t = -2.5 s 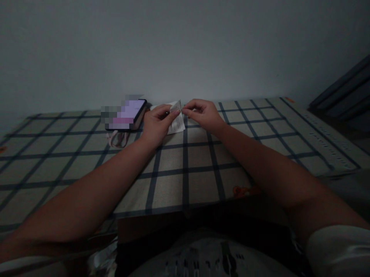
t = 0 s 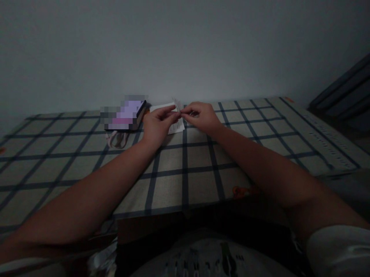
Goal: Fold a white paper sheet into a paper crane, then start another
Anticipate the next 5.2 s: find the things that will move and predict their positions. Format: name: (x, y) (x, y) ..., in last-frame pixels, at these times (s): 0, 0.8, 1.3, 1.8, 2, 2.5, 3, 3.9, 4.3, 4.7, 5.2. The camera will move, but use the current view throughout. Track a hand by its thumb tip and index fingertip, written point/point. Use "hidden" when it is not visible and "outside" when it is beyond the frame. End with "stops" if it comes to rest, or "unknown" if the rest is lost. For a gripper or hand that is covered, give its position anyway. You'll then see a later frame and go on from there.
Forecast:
left hand: (181, 114)/(176, 107) (178, 114)/(173, 101) (178, 117)/(178, 109) (180, 112)/(178, 114) (180, 113)/(178, 115) (180, 112)/(177, 111) (179, 114)/(175, 102) (180, 115)/(176, 101) (178, 108)/(176, 104) (176, 111)/(174, 110) (176, 112)/(176, 111)
right hand: (182, 116)/(180, 115) (181, 113)/(180, 108) (181, 115)/(177, 111) (180, 113)/(181, 113) (180, 113)/(181, 114) (181, 112)/(182, 114) (179, 112)/(183, 106) (181, 113)/(181, 99) (182, 112)/(181, 100) (180, 116)/(182, 113) (176, 111)/(183, 114)

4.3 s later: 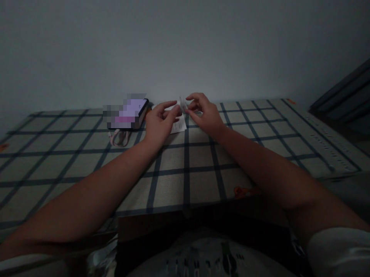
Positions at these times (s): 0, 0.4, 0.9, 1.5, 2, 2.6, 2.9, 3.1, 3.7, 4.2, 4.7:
left hand: (181, 108)/(178, 104) (179, 110)/(177, 110) (179, 112)/(178, 111) (179, 113)/(173, 109) (173, 105)/(164, 99) (175, 106)/(166, 100) (174, 105)/(173, 107) (172, 104)/(174, 105) (173, 109)/(171, 107) (168, 110)/(168, 103) (168, 112)/(167, 109)
right hand: (185, 112)/(184, 100) (182, 115)/(184, 113) (178, 111)/(186, 113) (181, 113)/(183, 117) (184, 102)/(186, 109) (182, 107)/(187, 111) (184, 107)/(188, 111) (186, 104)/(187, 107) (190, 109)/(188, 104) (188, 111)/(187, 111) (192, 111)/(191, 105)

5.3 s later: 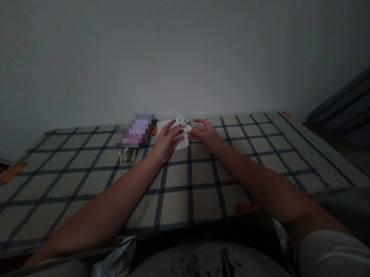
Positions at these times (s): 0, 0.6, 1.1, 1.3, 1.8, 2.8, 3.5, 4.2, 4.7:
white paper crane: (184, 124) (186, 132) (186, 135) (187, 136) (217, 121) (190, 128) (187, 127) (188, 125) (187, 124)
left hand: (180, 128)/(176, 121) (185, 135)/(184, 135) (187, 142)/(187, 138) (186, 142)/(189, 136) (186, 137)/(189, 130) (189, 131)/(186, 132) (180, 130)/(180, 130) (177, 129)/(178, 122) (180, 131)/(178, 122)
right hand: (189, 131)/(193, 123) (186, 134)/(187, 131) (190, 127)/(190, 128) (190, 130)/(191, 124) (224, 119)/(223, 118) (194, 126)/(195, 126) (191, 127)/(193, 128) (196, 125)/(195, 120) (195, 129)/(191, 120)

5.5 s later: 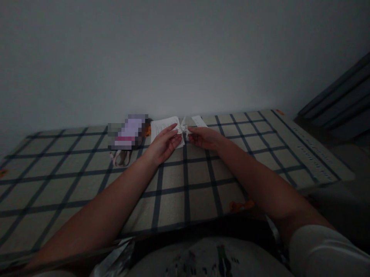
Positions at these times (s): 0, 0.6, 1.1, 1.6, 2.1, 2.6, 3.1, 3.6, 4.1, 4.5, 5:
white paper crane: (183, 129) (182, 129) (182, 129) (182, 130) (185, 127) (182, 126) (208, 119) (212, 121) (215, 122) stops
printed white paper sheet: (162, 126) (162, 126) (162, 126) (162, 126) (162, 126) (162, 126) (162, 126) (162, 126) (162, 126) (167, 127) (155, 134)
left hand: (177, 132)/(177, 125) (177, 133)/(178, 123) (177, 132)/(177, 122) (177, 131)/(177, 123) (177, 133)/(176, 123) (176, 132)/(173, 123) (182, 135)/(183, 128) (183, 136)/(185, 129) (174, 134)/(175, 132) (165, 133)/(166, 129) (161, 137)/(165, 133)
right hand: (187, 129)/(187, 130) (186, 129)/(186, 130) (184, 131)/(183, 132) (186, 127)/(185, 129) (192, 125)/(192, 122) (186, 130)/(185, 127) (213, 118)/(212, 118) (214, 118)/(214, 118) (177, 141)/(178, 138) (168, 150)/(169, 142) (174, 142)/(173, 142)

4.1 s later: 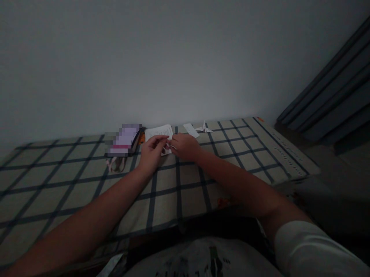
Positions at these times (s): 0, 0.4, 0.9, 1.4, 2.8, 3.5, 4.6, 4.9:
printed white paper sheet: (160, 133) (160, 134) (149, 140) (152, 135) (141, 142) (137, 141) (145, 142) (145, 142)
left hand: (167, 140)/(168, 138) (158, 139)/(159, 136) (155, 143)/(158, 140) (154, 138)/(158, 138) (153, 139)/(158, 131) (149, 138)/(153, 127) (158, 141)/(157, 134) (160, 143)/(162, 139)
right hand: (169, 146)/(170, 144) (162, 155)/(162, 148) (167, 148)/(166, 147) (172, 136)/(171, 136) (158, 159)/(157, 148) (161, 149)/(162, 150) (165, 140)/(167, 141) (166, 138)/(168, 139)

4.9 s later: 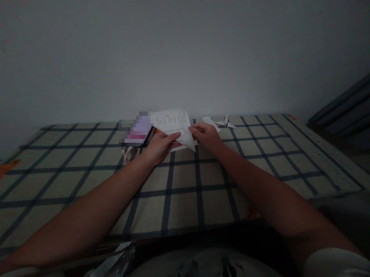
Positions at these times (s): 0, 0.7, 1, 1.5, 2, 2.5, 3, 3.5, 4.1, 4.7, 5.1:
printed white paper sheet: (173, 127) (174, 127) (174, 126) (175, 126) (176, 125) (180, 120) (190, 118) (189, 122) (189, 121) (187, 119) (187, 118)
left hand: (181, 134)/(182, 130) (180, 135)/(180, 127) (180, 133)/(180, 129) (180, 133)/(180, 130) (174, 127)/(177, 130) (174, 119)/(173, 123) (181, 115)/(179, 120) (178, 116)/(176, 121) (195, 127)/(192, 127) (193, 126)/(190, 125) (192, 125)/(188, 127)
right hand: (188, 128)/(189, 131) (188, 128)/(190, 134) (188, 128)/(190, 132) (188, 128)/(189, 130) (189, 128)/(191, 131) (192, 124)/(193, 127) (202, 121)/(202, 124) (201, 122)/(203, 126) (202, 121)/(204, 125) (202, 122)/(201, 122) (200, 126)/(200, 128)

